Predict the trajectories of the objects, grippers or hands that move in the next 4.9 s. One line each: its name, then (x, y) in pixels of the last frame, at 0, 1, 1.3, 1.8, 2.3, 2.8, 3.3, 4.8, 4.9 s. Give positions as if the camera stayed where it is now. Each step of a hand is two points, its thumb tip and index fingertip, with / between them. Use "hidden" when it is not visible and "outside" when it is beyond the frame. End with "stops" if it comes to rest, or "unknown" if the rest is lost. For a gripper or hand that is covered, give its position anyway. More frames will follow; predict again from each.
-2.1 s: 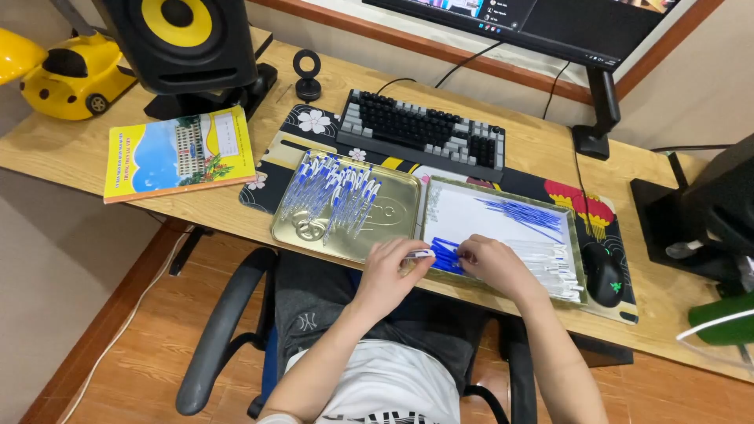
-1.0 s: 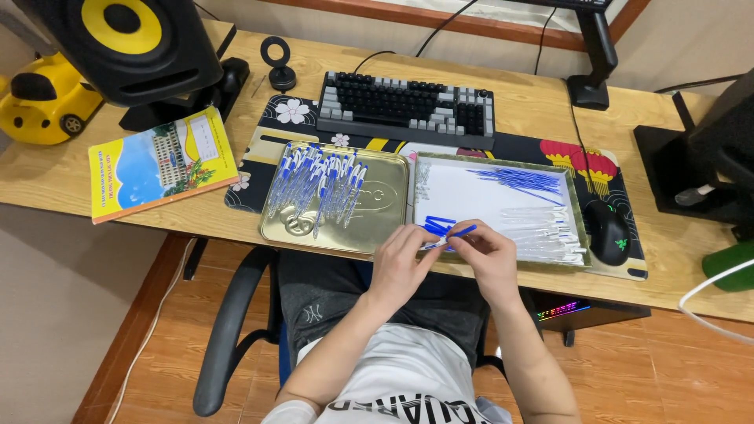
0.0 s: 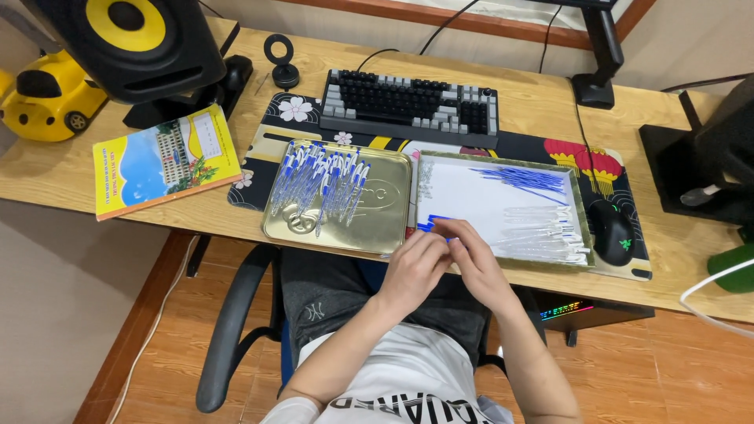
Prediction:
black computer mouse: (610, 232) (610, 232) (610, 232) (610, 232) (612, 225) (613, 222) (612, 221) (606, 214) (607, 215)
clear pen barrel with white clip: (439, 252) (458, 262) hidden hidden hidden (411, 226) (401, 222) (391, 238) (394, 236)
blue pen plunger: (450, 241) (476, 261) hidden hidden hidden (415, 213) (403, 208) (395, 216) (396, 216)
left hand: (450, 253)/(448, 254) (458, 262)/(470, 262) (461, 264)/(470, 267) (463, 260)/(477, 248) (411, 238)/(426, 205) (407, 232)/(414, 205) (398, 227)/(405, 198) stops
right hand: (453, 238)/(434, 219) (496, 260)/(487, 198) (472, 261)/(467, 205) (476, 259)/(471, 206) (624, 202)/(639, 197) (605, 219)/(629, 206) (606, 219)/(627, 203) (597, 221)/(615, 201) (597, 220)/(615, 202)

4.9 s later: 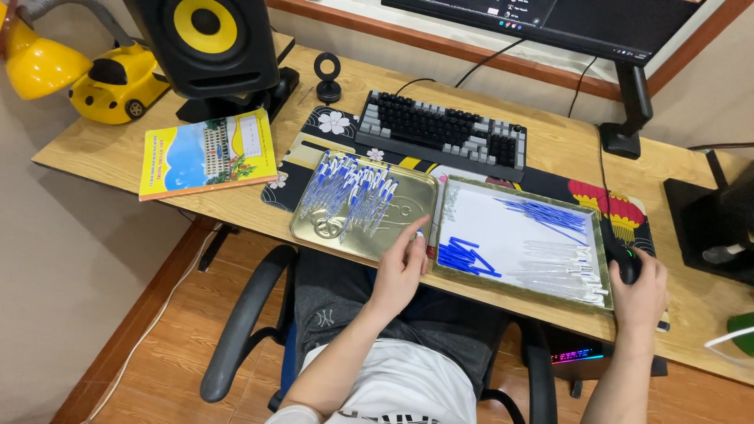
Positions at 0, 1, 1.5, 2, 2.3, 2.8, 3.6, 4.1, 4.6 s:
clear pen barrel with white clip: (416, 251) (424, 250) (421, 252) (418, 249) (413, 235) (418, 241) (407, 210) (397, 189) (393, 200)
blue pen plunger: (421, 232) (433, 230) (427, 233) (424, 231) (417, 220) (421, 229) (409, 194) (403, 177) (407, 174)
left hand: (422, 242)/(429, 216) (437, 246)/(442, 232) (438, 246)/(437, 226) (432, 242)/(442, 236) (415, 232)/(430, 232) (426, 239)/(431, 225) (410, 186)/(396, 171) (399, 197)/(391, 204) (430, 255)/(431, 251)
right hand: (614, 265)/(633, 249) (613, 262)/(621, 253) (611, 264)/(633, 249) (629, 260)/(654, 254) (638, 262)/(658, 256) (661, 268)/(664, 263) (651, 266)/(657, 261) (632, 250)/(651, 243) (612, 258)/(624, 239)

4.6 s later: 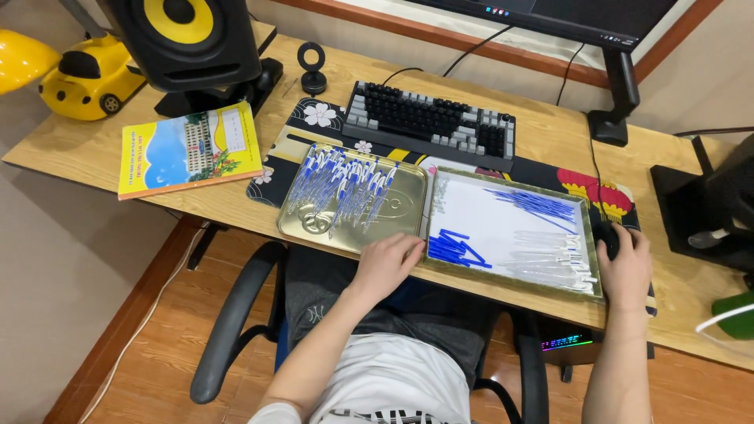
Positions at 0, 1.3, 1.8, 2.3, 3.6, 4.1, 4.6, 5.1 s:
black computer mouse: (609, 240) (610, 250) (619, 260) stops
clear pen barrel with white clip: hidden hidden hidden hidden (426, 232) (422, 229) (410, 226) (414, 232)
left hand: (421, 248)/(423, 243) (463, 246)/(465, 238) (466, 253)/(465, 251) (470, 247)/(469, 248) (430, 236)/(434, 231) (427, 229)/(433, 227) (417, 227)/(417, 225) (422, 232)/(424, 228)
right hand: (602, 245)/(614, 225) (606, 252)/(617, 237) (567, 251)/(563, 241) (524, 247)/(521, 243) (458, 231)/(457, 222) (442, 241)/(440, 232) (446, 239)/(442, 233) (448, 239)/(445, 232)

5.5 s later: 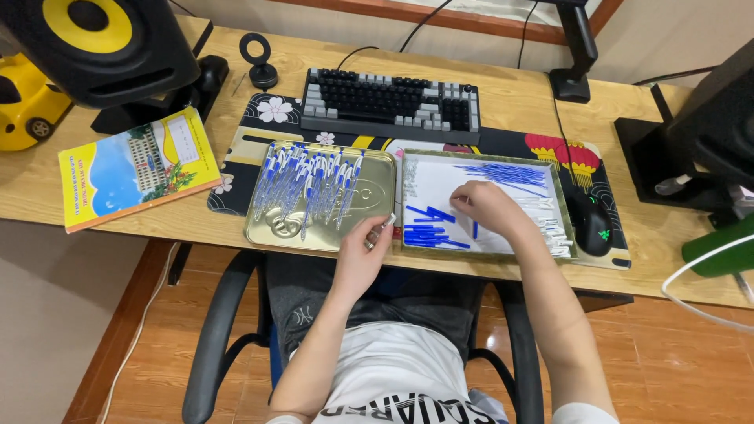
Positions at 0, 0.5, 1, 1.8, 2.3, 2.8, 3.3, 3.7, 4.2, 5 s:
clear pen barrel with white clip: (383, 227) (389, 231) (378, 231) (385, 241) (394, 247) stops
left hand: (392, 228)/(391, 222) (398, 229)/(398, 228) (392, 231)/(388, 222) (402, 242)/(402, 231) (407, 247)/(409, 236) stops
right hand: (455, 207)/(452, 203) (504, 197)/(500, 196) (416, 194)/(414, 188) (415, 239)/(404, 235) (419, 243)/(405, 234) (455, 219)/(459, 215) (466, 227)/(468, 217) (463, 225)/(457, 211) (495, 207)/(495, 197) (505, 180)/(502, 171)

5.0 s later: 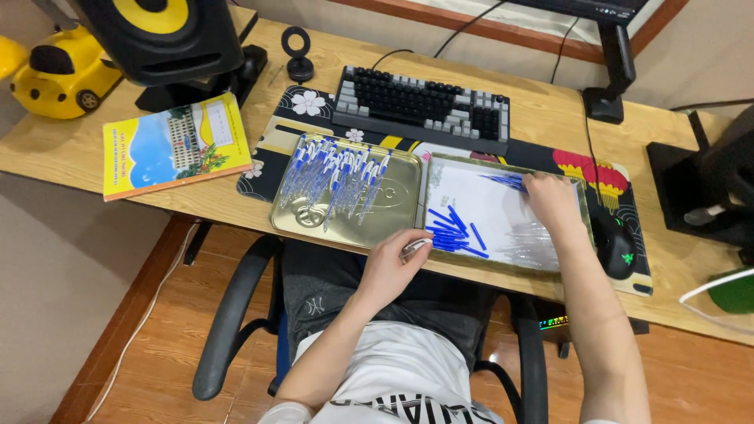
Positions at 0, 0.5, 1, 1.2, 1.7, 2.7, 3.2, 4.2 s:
black computer mouse: (614, 247) (614, 247) (614, 247) (614, 247) (603, 221) (602, 224) (604, 223) (614, 231)
clear pen barrel with white clip: (416, 245) (419, 247) (435, 256) (433, 258) (419, 252) (417, 256) (411, 244) (402, 247)
thin blue ink refill: hidden (493, 227) (455, 250) (463, 250) (477, 236) (455, 228) (438, 212) hidden
left hand: (428, 246)/(432, 235) (439, 246)/(438, 239) (449, 256)/(450, 250) (449, 258)/(451, 252) (435, 249)/(442, 243) (434, 254)/(432, 248) (420, 247)/(426, 241) (413, 248)/(412, 241)
right hand: (528, 193)/(526, 184) (481, 228)/(468, 220) (467, 257)/(459, 252) (479, 255)/(468, 239) (589, 217)/(616, 200) (586, 222)/(596, 209) (591, 221)/(606, 205) (602, 226)/(630, 210)

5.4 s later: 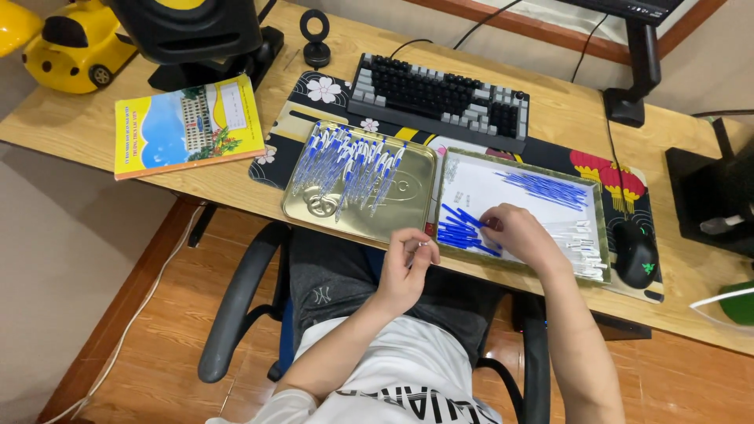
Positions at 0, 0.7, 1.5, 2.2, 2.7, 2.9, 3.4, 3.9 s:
clear pen barrel with white clip: (418, 246) (425, 253) (446, 250) (463, 248) (484, 248) (491, 259) (488, 248) (485, 250)
blue pen plunger: hidden (492, 233) (488, 246) (489, 245) (494, 247) (499, 249) (512, 255) (501, 250)
left hand: (427, 246)/(427, 240) (444, 243)/(443, 241) (463, 252)/(463, 244) (461, 247)/(474, 241) (460, 251)/(480, 243) (501, 267)/(513, 258) (477, 252)/(490, 239) (491, 259)/(479, 244)
right hand: (482, 233)/(481, 222) (496, 246)/(488, 233) (479, 249)/(483, 239) (476, 248)/(476, 240) (481, 252)/(482, 235) (528, 251)/(541, 203) (491, 254)/(493, 245) (503, 251)/(502, 251)

